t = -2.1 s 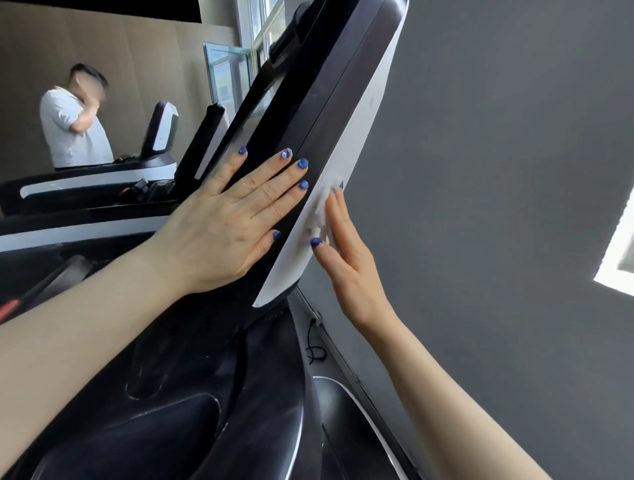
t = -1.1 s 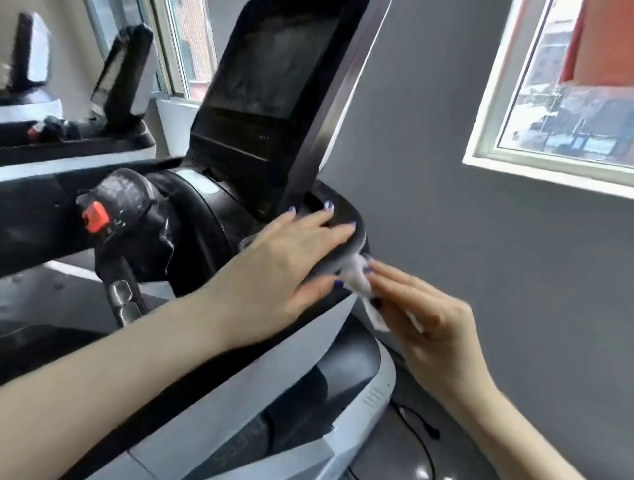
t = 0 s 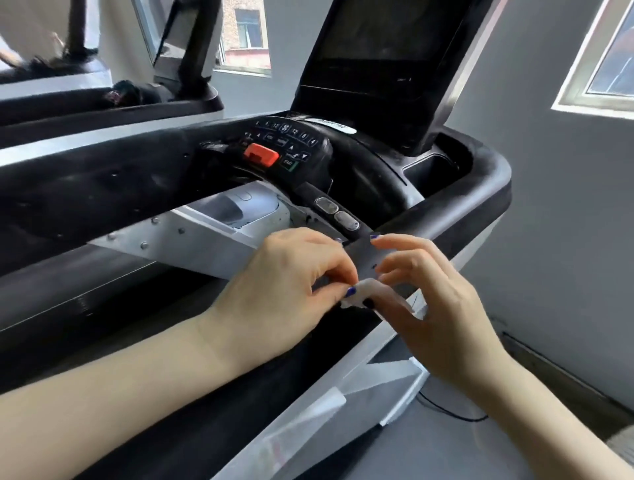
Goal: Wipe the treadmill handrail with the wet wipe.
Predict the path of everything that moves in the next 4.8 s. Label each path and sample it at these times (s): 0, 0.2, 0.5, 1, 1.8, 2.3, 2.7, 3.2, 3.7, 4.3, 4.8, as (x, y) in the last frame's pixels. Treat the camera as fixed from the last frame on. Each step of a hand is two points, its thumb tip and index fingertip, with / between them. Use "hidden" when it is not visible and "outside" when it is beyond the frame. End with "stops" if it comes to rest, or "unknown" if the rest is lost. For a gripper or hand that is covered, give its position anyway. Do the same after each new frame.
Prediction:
white wet wipe: (372, 293) (287, 370) outside hidden hidden outside outside outside (10, 87) (169, 114) (222, 135)
left hand: (345, 290)/(350, 288) (246, 381)/(258, 374) outside unknown
right hand: (367, 286)/(376, 269) (289, 373)/(274, 330) outside unknown

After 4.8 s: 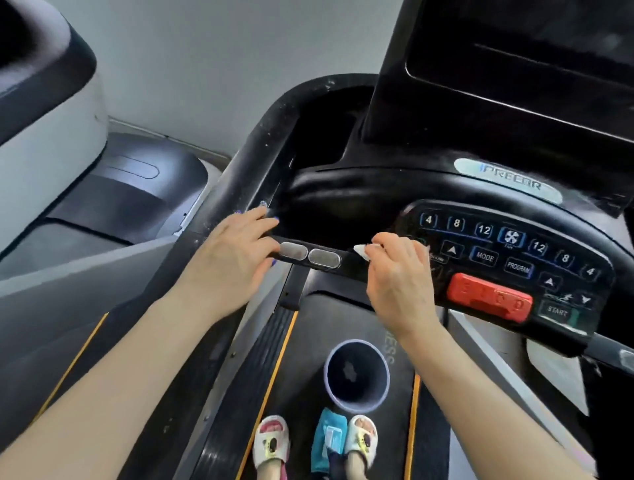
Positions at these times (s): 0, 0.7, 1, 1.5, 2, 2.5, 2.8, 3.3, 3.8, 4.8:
white wet wipe: (365, 251) (360, 245) (352, 248) (353, 252) (333, 254) (312, 265) (308, 263) (296, 243) (279, 227) (286, 209)
left hand: (262, 263)/(268, 256) (250, 271)/(252, 238) (243, 267)/(248, 235) (234, 272)/(234, 231) (230, 270)/(234, 230) (228, 271)/(234, 228) (226, 270)/(232, 227) (225, 271)/(232, 227) (225, 274)/(233, 227) (223, 273)/(237, 230)
right hand: (382, 251)/(372, 251) (316, 268)/(356, 245) (328, 291)/(351, 254) (329, 306)/(346, 262) (332, 298)/(325, 264) (335, 295)/(312, 260) (341, 283)/(305, 260) (292, 288)/(299, 244) (269, 262)/(279, 229) (296, 219)/(289, 218)

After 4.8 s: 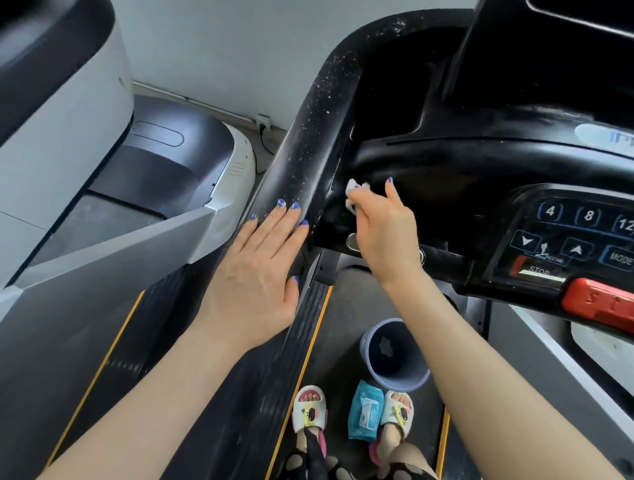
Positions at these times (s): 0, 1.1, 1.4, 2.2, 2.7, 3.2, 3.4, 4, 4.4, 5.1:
white wet wipe: (354, 194) (337, 136) (310, 187) (347, 98) (358, 114) (430, 84) (427, 65) outside outside (394, 15)
left hand: (290, 276)/(302, 223) (266, 270)/(265, 224) (266, 271)/(266, 223) (290, 145)/(297, 118) (324, 103)/(333, 78) (348, 87)/(352, 53) (347, 82)/(350, 58) (346, 90)/(348, 69) (346, 90)/(348, 69) (336, 98)/(333, 72)
right hand: (367, 207)/(357, 205) (323, 134)/(323, 146) (297, 193)/(305, 199) (335, 101)/(343, 96) (374, 98)/(366, 88) (403, 120)/(428, 123) (432, 90)/(430, 94) (412, 0)/outside (407, 10)/(433, 2) (373, 49)/(387, 31)

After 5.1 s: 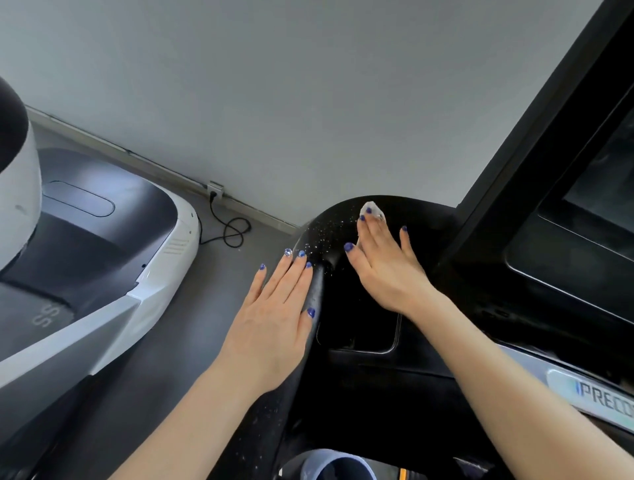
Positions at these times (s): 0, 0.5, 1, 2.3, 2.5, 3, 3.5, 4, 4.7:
white wet wipe: (371, 212) (351, 214) (353, 211) (310, 224) (311, 233) (313, 227) (302, 285) (272, 294) (289, 242)
left hand: (306, 306)/(304, 265) (306, 305)/(305, 266) (297, 324)/(295, 280) (287, 346)/(281, 297) (287, 344)/(283, 296) (287, 344)/(282, 296) (274, 367)/(265, 315) (267, 378)/(257, 323) (255, 394)/(236, 338)
right hand: (349, 246)/(362, 217) (333, 245)/(342, 215) (334, 241)/(344, 216) (304, 256)/(304, 220) (317, 267)/(309, 228) (319, 263)/(310, 225) (315, 341)/(299, 287) (288, 345)/(265, 294) (294, 253)/(284, 231)

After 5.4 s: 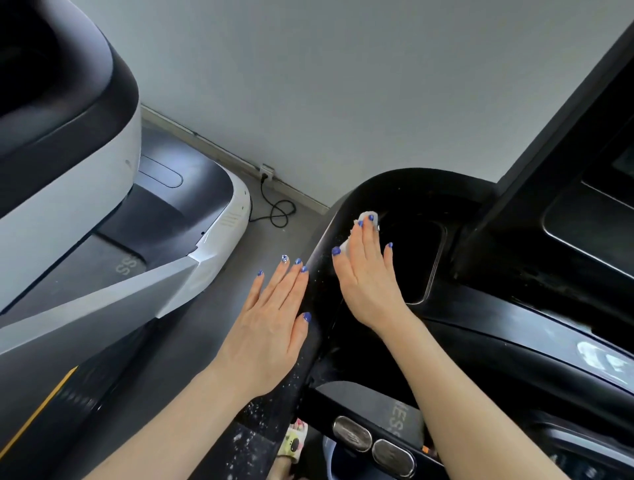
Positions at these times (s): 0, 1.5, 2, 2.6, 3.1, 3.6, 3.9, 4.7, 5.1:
white wet wipe: (364, 224) (342, 290) (350, 284) (365, 265) (355, 223) (333, 235) (336, 232) (360, 243) (345, 318)
left hand: (302, 311)/(302, 271) (293, 319)/(297, 279) (295, 320)/(302, 277) (298, 318)/(297, 277) (293, 334)/(288, 291) stops
right hand: (337, 248)/(358, 222) (313, 329)/(340, 280) (326, 295)/(363, 264) (374, 265)/(365, 258) (357, 250)/(345, 228) (329, 287)/(324, 243) (337, 274)/(331, 234) (357, 275)/(354, 238) (316, 345)/(338, 296)

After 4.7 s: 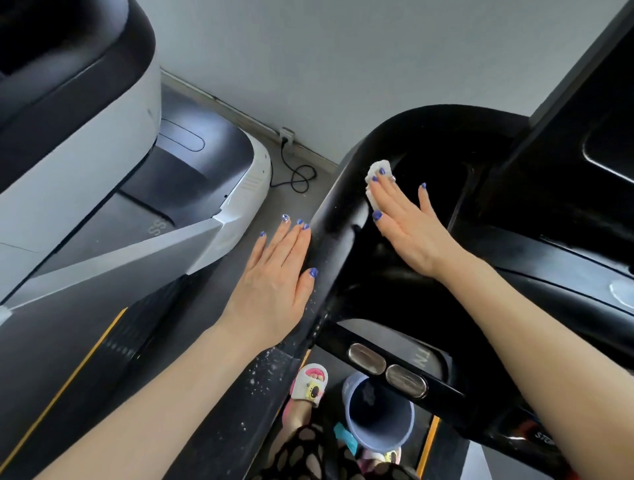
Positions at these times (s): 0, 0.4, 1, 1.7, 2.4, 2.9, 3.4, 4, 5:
white wet wipe: (378, 178) (361, 250) (347, 226) (340, 169) (333, 189) (339, 201) (356, 254) (351, 277) (296, 263)
left hand: (308, 267)/(302, 229) (308, 267)/(304, 228) (293, 292)/(290, 248) (292, 291)/(279, 251) (264, 359)/(246, 303) (266, 360)/(250, 302) (265, 362)/(250, 302) (265, 364)/(251, 299) (245, 393)/(232, 335)
right hand: (374, 210)/(373, 176) (332, 274)/(354, 231) (346, 247)/(341, 243) (344, 206)/(339, 175) (323, 228)/(321, 193) (323, 240)/(331, 197) (300, 280)/(343, 245) (315, 293)/(352, 252) (301, 323)/(291, 265)

